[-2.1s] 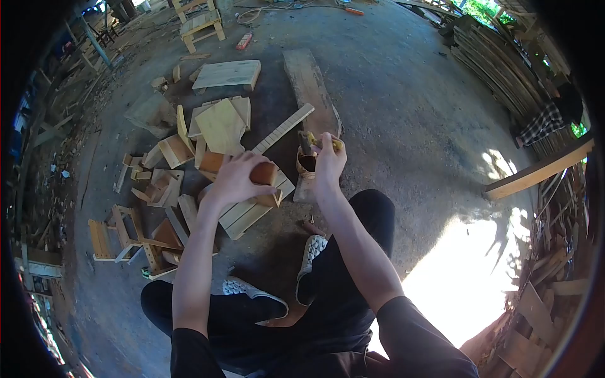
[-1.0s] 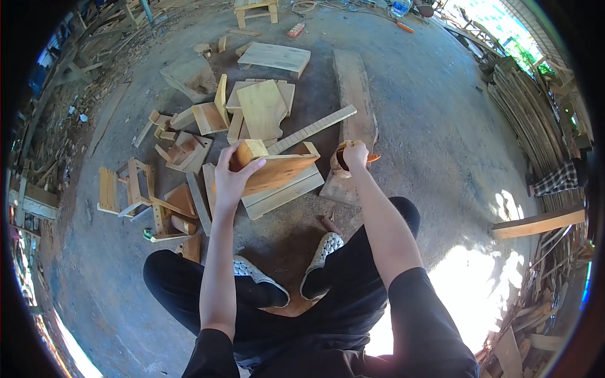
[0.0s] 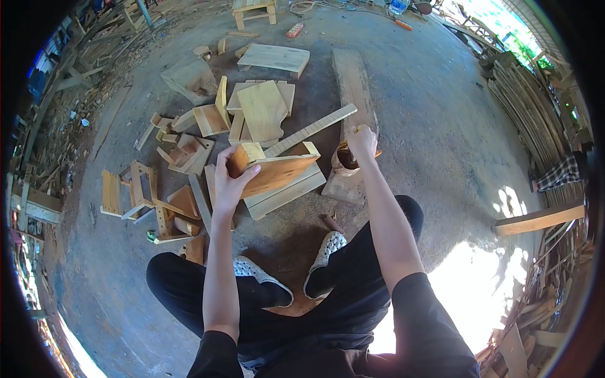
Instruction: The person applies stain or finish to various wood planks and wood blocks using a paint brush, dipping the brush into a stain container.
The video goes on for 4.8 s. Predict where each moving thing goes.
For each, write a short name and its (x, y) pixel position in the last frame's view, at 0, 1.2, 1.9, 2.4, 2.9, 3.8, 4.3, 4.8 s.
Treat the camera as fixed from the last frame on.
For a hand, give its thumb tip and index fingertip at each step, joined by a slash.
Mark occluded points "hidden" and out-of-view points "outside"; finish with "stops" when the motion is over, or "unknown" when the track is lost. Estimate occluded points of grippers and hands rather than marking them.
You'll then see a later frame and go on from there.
yellow-handled paint brush: (353, 142) (289, 130) (291, 125) (294, 122) (293, 127) (298, 124) (291, 121) (291, 129)
right hand: (354, 126)/(357, 133) (312, 105)/(307, 112) (314, 104)/(309, 110) (315, 103)/(312, 108) (313, 105)/(310, 109) (313, 104)/(314, 108) (314, 103)/(313, 109) (311, 107)/(310, 112)

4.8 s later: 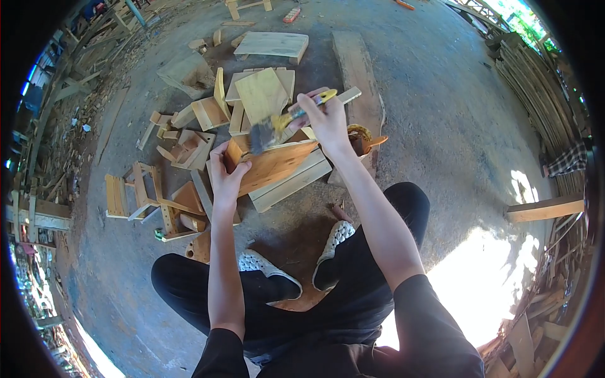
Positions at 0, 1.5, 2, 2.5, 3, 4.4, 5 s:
yellow-handled paint brush: (285, 120) (325, 126) (326, 123) (328, 126) (325, 119) (325, 117) (330, 123)
right hand: (306, 94)/(306, 99) (333, 106)/(340, 108) (339, 103)/(342, 106) (344, 107)/(346, 111) (339, 104)/(342, 107) (338, 105)/(340, 110) (345, 109)/(348, 114)

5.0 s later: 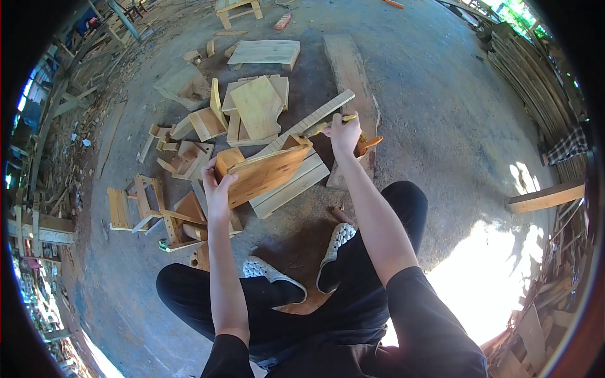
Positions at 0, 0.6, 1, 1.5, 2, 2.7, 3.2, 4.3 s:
yellow-handled paint brush: (323, 127) (323, 128) (327, 123) (327, 117) (282, 129) (276, 131) (325, 106) (335, 103)
small stained wooden stool: (263, 172) (263, 171) (260, 171) (263, 171) (257, 174) (264, 171) (253, 188) (300, 156)
left hand: (235, 175)/(219, 158) (233, 175)/(218, 158) (231, 175)/(216, 159) (236, 173)/(219, 157) (227, 170)/(212, 160) (243, 169)/(224, 152) (220, 212)/(217, 185) (312, 163)/(296, 151)
right hand: (337, 112)/(341, 117) (336, 113)/(341, 112) (334, 108)/(340, 109) (322, 107)/(329, 110) (288, 109)/(291, 113) (267, 125)/(272, 123) (335, 82)/(336, 89) (345, 82)/(346, 89)

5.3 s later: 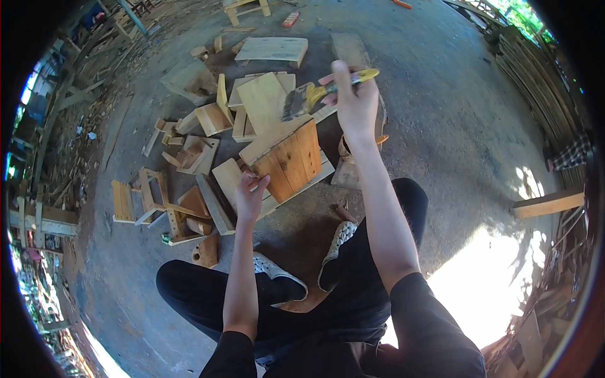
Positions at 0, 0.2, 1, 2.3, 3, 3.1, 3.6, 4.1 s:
yellow-handled paint brush: (320, 93) (282, 106) (323, 91) (233, 168) (301, 115) (302, 111) (314, 111) (294, 122)
small stained wooden stool: (286, 159) (283, 161) (292, 161) (305, 145) (290, 162) (290, 163) (288, 159) (285, 163)
left hand: (267, 176)/(261, 178) (269, 183)/(261, 186) (280, 194)/(276, 183) (278, 187)/(274, 177) (280, 192)/(276, 183) (280, 192)/(277, 182) (276, 188)/(274, 180) (276, 187)/(274, 181)
right hand: (335, 62)/(334, 73) (273, 104)/(285, 98) (312, 85)/(328, 86) (228, 172)/(240, 159) (306, 97)/(316, 95) (298, 106)/(307, 102) (316, 97)/(322, 94) (292, 112)/(300, 103)

